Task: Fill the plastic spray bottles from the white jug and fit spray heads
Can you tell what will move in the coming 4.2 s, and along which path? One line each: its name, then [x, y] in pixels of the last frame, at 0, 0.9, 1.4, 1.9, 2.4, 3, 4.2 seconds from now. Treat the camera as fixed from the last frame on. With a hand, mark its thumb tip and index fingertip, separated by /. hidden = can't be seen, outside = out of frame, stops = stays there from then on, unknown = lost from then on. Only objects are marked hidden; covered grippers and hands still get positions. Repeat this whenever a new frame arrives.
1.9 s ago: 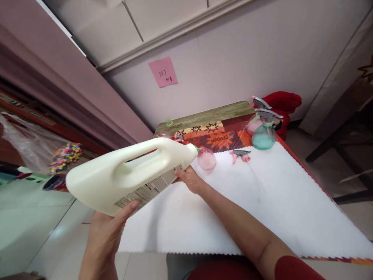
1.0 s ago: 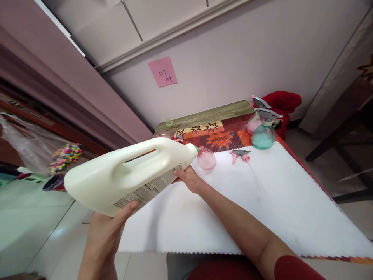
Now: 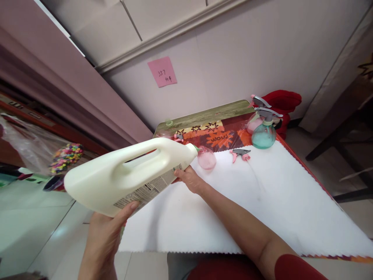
white plastic jug with green spout: [132, 177] [130, 177] [129, 177] [129, 177] [130, 178] [130, 177] [152, 173]
left hand: [137, 198]/[131, 187] [137, 199]/[128, 185] [136, 199]/[129, 186] [136, 199]/[129, 186] [136, 199]/[129, 186] [136, 199]/[129, 186] [150, 196]/[141, 183]
right hand: [171, 172]/[168, 165] [172, 171]/[168, 164] [172, 171]/[168, 164] [172, 171]/[168, 164] [173, 171]/[168, 164] [172, 171]/[168, 164] [163, 182]/[170, 161]

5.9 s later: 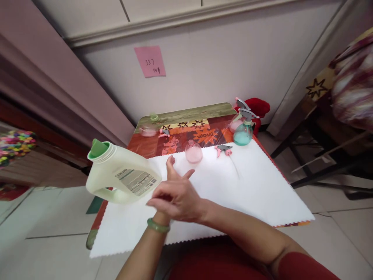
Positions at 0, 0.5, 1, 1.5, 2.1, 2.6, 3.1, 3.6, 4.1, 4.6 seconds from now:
pink translucent spray bottle: [194, 152] [193, 153] [191, 154] [182, 170] [182, 177] [189, 183] [191, 182] [190, 183] [191, 181] [193, 181]
pink and grey spray head: [224, 149] [223, 150] [225, 159] [258, 169] [256, 172] [231, 170] [225, 163] [215, 168] [215, 167] [217, 156]
right hand: [149, 200]/[156, 204] [224, 152]/[231, 154] [225, 158]/[227, 165] [243, 166]/[243, 161] [237, 161]/[241, 152] [216, 168]/[218, 161] [208, 166]/[212, 167] [199, 173]/[201, 164] [202, 173]/[201, 164] [205, 163]/[211, 169]

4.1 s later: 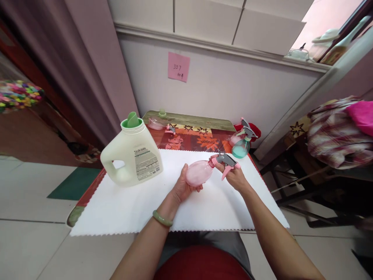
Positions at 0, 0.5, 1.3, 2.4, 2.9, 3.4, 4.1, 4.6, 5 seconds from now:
pink translucent spray bottle: [199, 173] [201, 172] [199, 172] [213, 178] [217, 180] [215, 179] [216, 185] [216, 183] [212, 182]
pink and grey spray head: [226, 162] [227, 154] [222, 158] [249, 160] [255, 162] [255, 161] [258, 167] [258, 166] [250, 160]
left hand: [186, 163]/[204, 171] [187, 163]/[204, 174] [186, 165]/[202, 169] [204, 188]/[189, 162] [199, 176]/[215, 181] [225, 195]/[203, 170] [199, 176]/[217, 177] [226, 198]/[203, 174] [222, 195]/[201, 174]
right hand: [214, 164]/[212, 159] [216, 158]/[219, 165] [212, 156]/[209, 157] [240, 157]/[229, 161] [244, 161]/[233, 165] [243, 158]/[233, 160] [245, 162]/[235, 168] [244, 159]/[233, 163] [239, 161]/[226, 158]

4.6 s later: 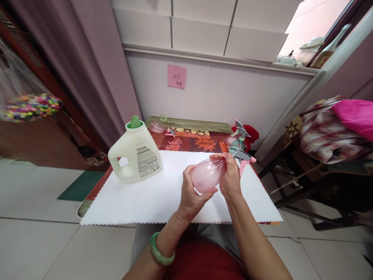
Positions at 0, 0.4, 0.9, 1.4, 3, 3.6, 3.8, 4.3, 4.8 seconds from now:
pink translucent spray bottle: [207, 176] [204, 175] [205, 183] [190, 175] [243, 154] [241, 157] stops
pink and grey spray head: [242, 159] [235, 154] [228, 150] [207, 147] [249, 139] [250, 143] stops
pink translucent spray bottle: [157, 128] [157, 128] [157, 128] [157, 128] [157, 128] [157, 128] [157, 128] [157, 128] [167, 134]
left hand: [215, 188]/[196, 167] [211, 185]/[194, 168] [190, 169]/[215, 188] [183, 158]/[196, 164] [186, 179]/[182, 180] [187, 139]/[182, 136] [184, 133]/[179, 131] [173, 134]/[168, 132] unknown
right hand: [229, 153]/[221, 157] [224, 154]/[216, 153] [214, 158]/[214, 166] [190, 154]/[192, 163] [240, 154]/[249, 150] [212, 163]/[212, 168] [206, 166]/[208, 171] [202, 168]/[206, 171] [203, 168]/[206, 171]

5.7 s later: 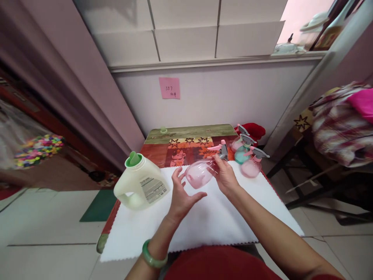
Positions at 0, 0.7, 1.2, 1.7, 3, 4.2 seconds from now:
pink translucent spray bottle: [199, 173] [194, 188] [200, 186] [192, 209] [199, 167] [199, 167]
pink and grey spray head: [220, 149] [224, 163] [218, 162] [211, 169] [237, 181] [236, 182]
left hand: [205, 190]/[182, 166] [195, 193]/[191, 178] [212, 203]/[192, 176] [182, 195]/[207, 203] [207, 177]/[191, 160] [133, 191]/[130, 194]
right hand: [214, 155]/[212, 158] [213, 156]/[213, 167] [209, 159]/[209, 162] [202, 167]/[204, 182] [242, 183]/[243, 180] [236, 203]/[233, 200]

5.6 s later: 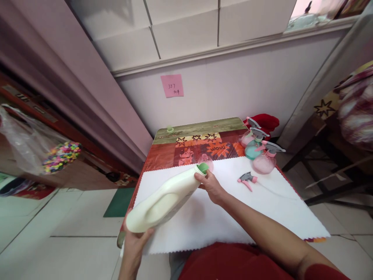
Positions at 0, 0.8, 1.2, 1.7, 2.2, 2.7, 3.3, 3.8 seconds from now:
white plastic jug with green spout: [165, 201] [155, 192] [154, 184] [158, 182] [160, 179] [160, 176] stops
left hand: [155, 222]/[136, 209] [155, 211]/[146, 199] [155, 202]/[145, 190] [156, 200]/[145, 187] [158, 196]/[145, 182] [159, 194]/[145, 179] stops
right hand: [194, 173]/[195, 169] [195, 168]/[192, 165] [237, 188]/[235, 187] [265, 191]/[265, 193] [264, 192]/[264, 193] [264, 192]/[264, 193] [264, 192]/[264, 193] [258, 187]/[257, 187]

